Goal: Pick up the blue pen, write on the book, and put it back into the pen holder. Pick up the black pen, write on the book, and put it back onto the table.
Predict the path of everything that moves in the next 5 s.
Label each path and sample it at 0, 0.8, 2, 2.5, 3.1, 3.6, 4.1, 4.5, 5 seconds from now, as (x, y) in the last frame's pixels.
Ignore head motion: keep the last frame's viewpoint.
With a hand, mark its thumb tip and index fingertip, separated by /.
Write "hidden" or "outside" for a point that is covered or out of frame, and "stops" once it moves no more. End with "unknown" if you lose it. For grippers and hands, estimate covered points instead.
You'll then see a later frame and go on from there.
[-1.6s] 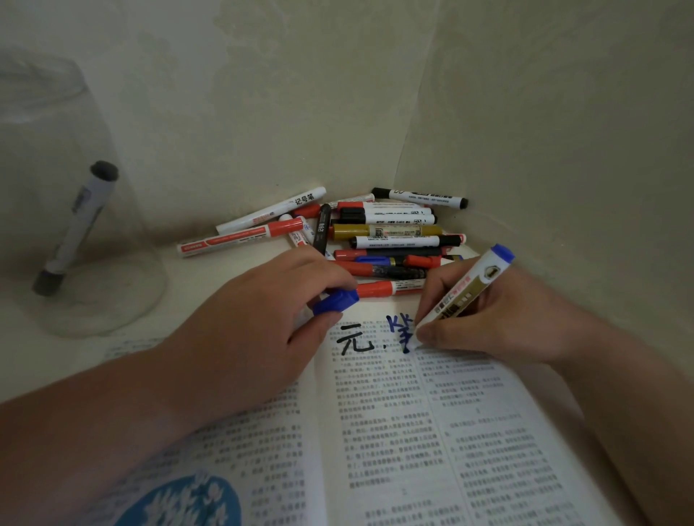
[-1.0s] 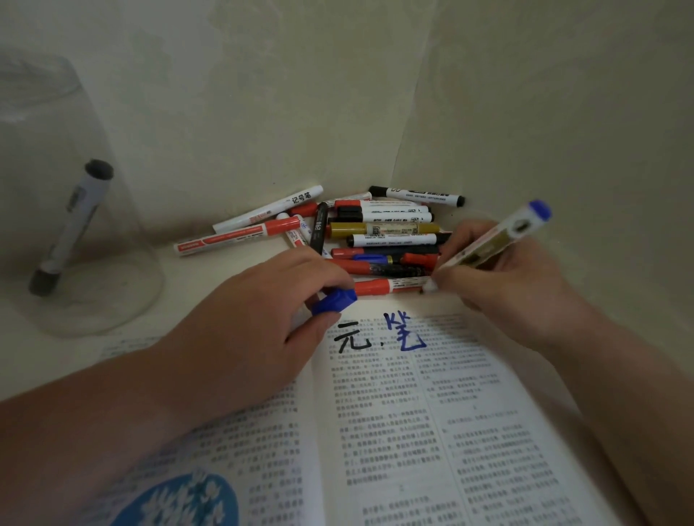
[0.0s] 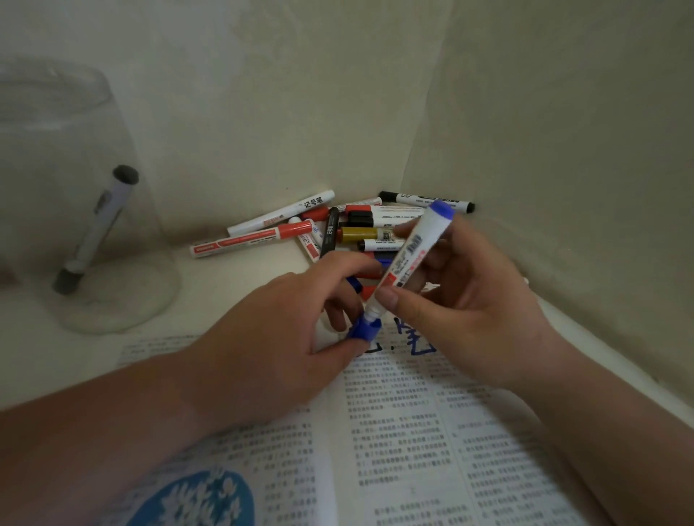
white marker with blue end: (410, 260) (401, 260) (379, 273) (391, 234) outside (79, 219) stops
blue marker cap: (364, 330) (363, 328) (359, 343) (341, 252) (64, 169) (156, 263) stops
black marker with red end: (403, 275) (403, 275) (403, 275) (403, 275) (403, 275) (403, 275) (398, 273) (402, 278) (401, 291)
long red marker cap: (361, 271) (361, 271) (361, 271) (361, 271) (361, 271) (361, 271) (352, 268) (358, 277) (334, 294)
left hand: (376, 345)/(394, 259) (378, 343)/(391, 267) (380, 332)/(382, 306) (315, 230)/(323, 242) (329, 270)/(326, 285) (335, 275)/(325, 293) (335, 283)/(330, 293) (341, 290)/(341, 299) (355, 291)/(362, 276)
right hand: (377, 292)/(390, 232) (396, 256)/(424, 191) (366, 274)/(386, 201) (457, 212)/(467, 214) outside (93, 28)/(120, 34) (412, 287)/(403, 270) (393, 291)/(395, 272) (376, 300)/(380, 292)

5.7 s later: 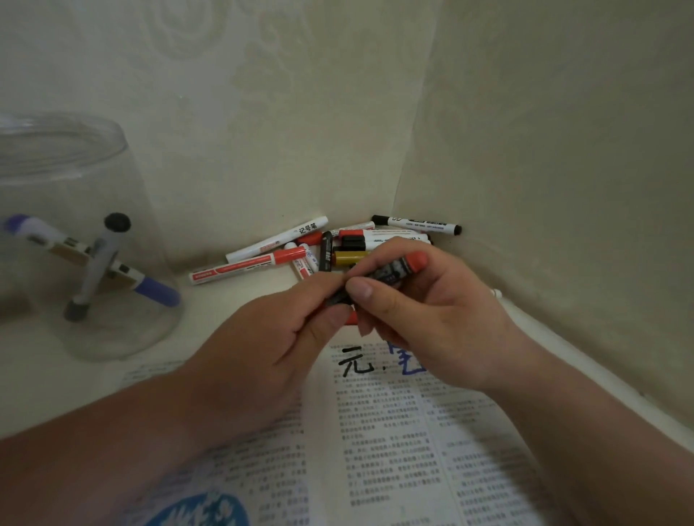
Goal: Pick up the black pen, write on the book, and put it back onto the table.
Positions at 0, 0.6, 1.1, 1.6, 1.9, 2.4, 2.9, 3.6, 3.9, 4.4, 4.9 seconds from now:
black marker with red end: (377, 279) (369, 282) (500, 236) (495, 297) (486, 301) (483, 310) (492, 305) (502, 297) (455, 311) (391, 325) (383, 339)
long red marker cap: hidden hidden (320, 313) (349, 334) (353, 344) (356, 348) (359, 342) (359, 347) (358, 351) (350, 370) (296, 338)
left hand: (352, 304)/(373, 311) (358, 308)/(372, 314) (327, 320)/(365, 276) (365, 350)/(367, 330) (365, 348)/(364, 336) (364, 346)/(365, 340) (364, 356)/(371, 331) (374, 355)/(370, 338) (379, 359)/(376, 346) (386, 374)/(380, 363) (371, 320)/(370, 323)
right hand: (362, 285)/(355, 280) (348, 281)/(355, 284) (446, 212)/(474, 239) (450, 322)/(453, 318) (446, 319)/(451, 316) (448, 330)/(450, 330) (453, 325)/(457, 325) (455, 315)/(466, 316) (422, 315)/(404, 315) (374, 341)/(376, 316) (405, 346)/(405, 329)

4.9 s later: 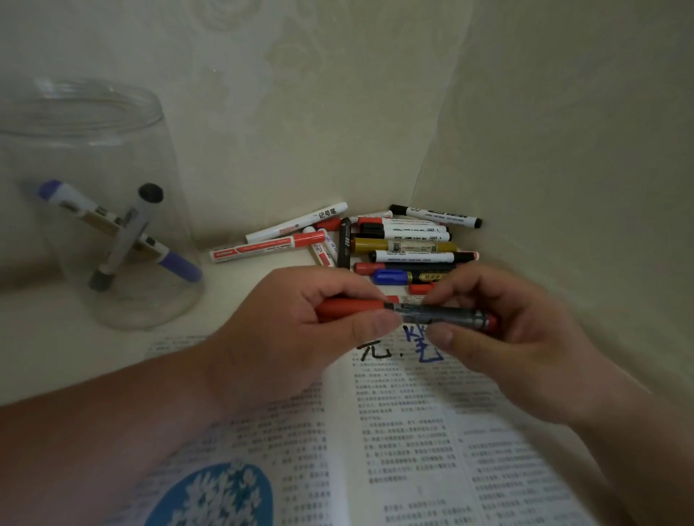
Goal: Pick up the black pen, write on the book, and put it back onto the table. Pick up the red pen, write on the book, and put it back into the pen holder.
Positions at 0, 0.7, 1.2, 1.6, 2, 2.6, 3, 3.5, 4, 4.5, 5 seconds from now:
black marker with red end: (439, 314) (427, 309) (562, 326) (563, 328) (564, 332) (564, 332) (564, 332) (564, 332) hidden hidden hidden
long red marker cap: (349, 309) (374, 310) (601, 378) (602, 365) (602, 353) stops
red and white whiteboard marker: (410, 300) (410, 300) (410, 300) (410, 300) (425, 306) (431, 320) (434, 299) (449, 300) (530, 274) (526, 291) (517, 286)
short red marker cap: (391, 299) (391, 299) (391, 299) (391, 299) (389, 307) (369, 316) (365, 319) (360, 325) (362, 304) (372, 313) (379, 329)
left hand: (401, 304)/(397, 307) (380, 267)/(375, 311) (378, 310)/(379, 307) (380, 315)/(379, 316) (370, 311)/(374, 296) (399, 310)/(410, 287) (401, 313)/(409, 319) (414, 318)/(412, 311) (372, 307)/(397, 261) (383, 324)/(394, 296) (382, 339)/(407, 306)
right hand: (435, 331)/(433, 315) (420, 317)/(416, 304) (503, 295)/(537, 309) (493, 299)/(499, 288) (419, 308)/(391, 280) (404, 330)/(400, 284) (412, 313)/(393, 300) (434, 299)/(414, 299) (480, 274)/(478, 281) (468, 308)/(468, 306) (465, 307)/(469, 311)

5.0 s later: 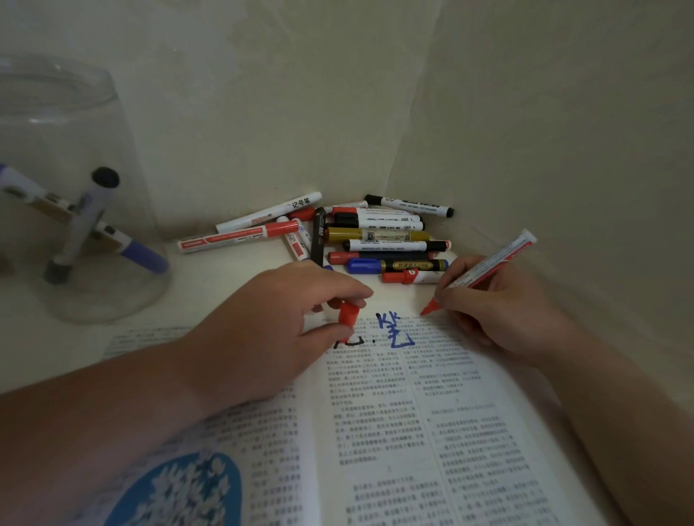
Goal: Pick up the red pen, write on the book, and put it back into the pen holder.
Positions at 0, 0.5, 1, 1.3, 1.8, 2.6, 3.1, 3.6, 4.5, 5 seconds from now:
red and white whiteboard marker: (481, 270) (480, 270) (472, 281) (482, 271) (478, 274) (494, 267) (446, 285) (430, 287) (402, 292) (508, 273)
short red marker cap: (348, 314) (351, 321) (349, 321) (352, 320) (353, 319) (352, 324) (356, 333) (344, 313) (347, 298) (480, 331)
left hand: (353, 325)/(378, 292) (354, 319)/(380, 294) (353, 324)/(381, 298) (355, 324)/(383, 301) (354, 325)/(384, 303) (364, 334)/(396, 297) (369, 345)/(399, 281) (367, 321)/(379, 265) (373, 305)/(377, 291) (371, 314)/(376, 294)
right hand: (436, 293)/(439, 297) (437, 294)/(446, 299) (420, 306)/(434, 308) (440, 297)/(453, 303) (433, 291)/(437, 297) (443, 290)/(448, 288) (393, 312)/(397, 308) (399, 290)/(393, 284) (417, 285)/(423, 289) (484, 277)/(508, 291)

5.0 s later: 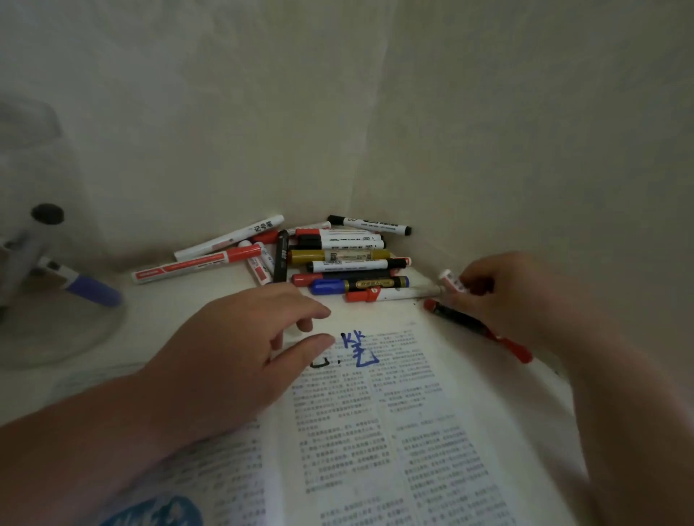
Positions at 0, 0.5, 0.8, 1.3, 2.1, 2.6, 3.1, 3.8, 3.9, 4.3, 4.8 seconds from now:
black marker with red end: (462, 319) (462, 319) (475, 315) hidden hidden hidden hidden hidden hidden hidden hidden
long red marker cap: (515, 349) (538, 370) (550, 381) hidden hidden hidden hidden hidden hidden hidden hidden
red and white whiteboard marker: (460, 289) (443, 315) (473, 327) hidden hidden hidden hidden hidden hidden hidden hidden
short red marker cap: (432, 345) (524, 362) hidden hidden hidden hidden hidden hidden hidden hidden hidden
white retractable marker with red button: (396, 294) (396, 294) (396, 294) (398, 297) (451, 285) (434, 307) (444, 319) (429, 296) (430, 294) (439, 286) (433, 289)
left hand: (332, 338)/(337, 316) (324, 337)/(330, 327) (323, 337)/(332, 329) (316, 329)/(326, 319) (328, 353)/(341, 333) (329, 357)/(341, 341) (341, 405)/(348, 332) (300, 447)/(333, 336) (341, 421)/(351, 321) (377, 391)/(359, 288) (373, 396)/(357, 295)
right hand: (440, 293)/(462, 304) (435, 310)/(446, 309) (464, 313)/(469, 309) (417, 294)/(389, 285) (500, 208)/(460, 279) (442, 228)/(443, 279) (424, 252)/(423, 318) (411, 306)/(405, 305) (407, 301)/(390, 305) (393, 316)/(402, 312) (387, 316)/(394, 317)

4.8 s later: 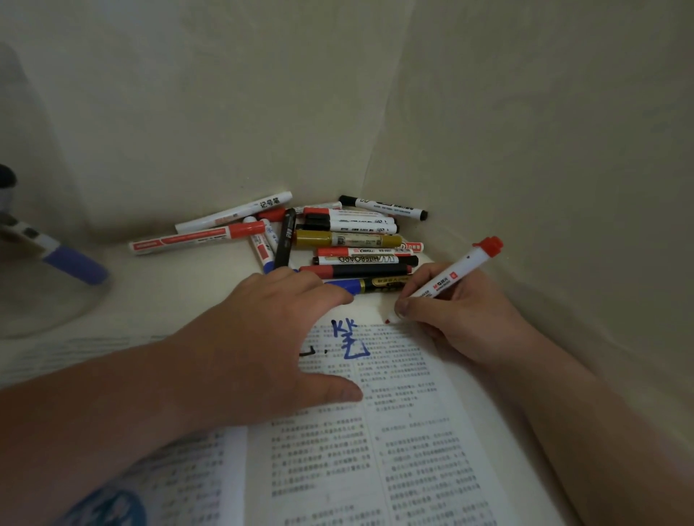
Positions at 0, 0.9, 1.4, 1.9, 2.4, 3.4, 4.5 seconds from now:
white retractable marker with red button: (447, 279) (434, 288) (439, 286) (437, 296) (471, 269) (471, 265) (325, 236)
left hand: (373, 390)/(363, 280) (371, 388)/(365, 287) (373, 390)/(366, 287) (372, 390)/(364, 288) (371, 389)/(365, 286) (373, 388)/(364, 281) (318, 265)/(322, 261)
right hand: (395, 304)/(401, 307) (389, 317)/(398, 319) (392, 312)/(399, 313) (386, 330)/(397, 328) (430, 264)/(427, 291) (505, 205)/(464, 271) (399, 232)/(394, 238)

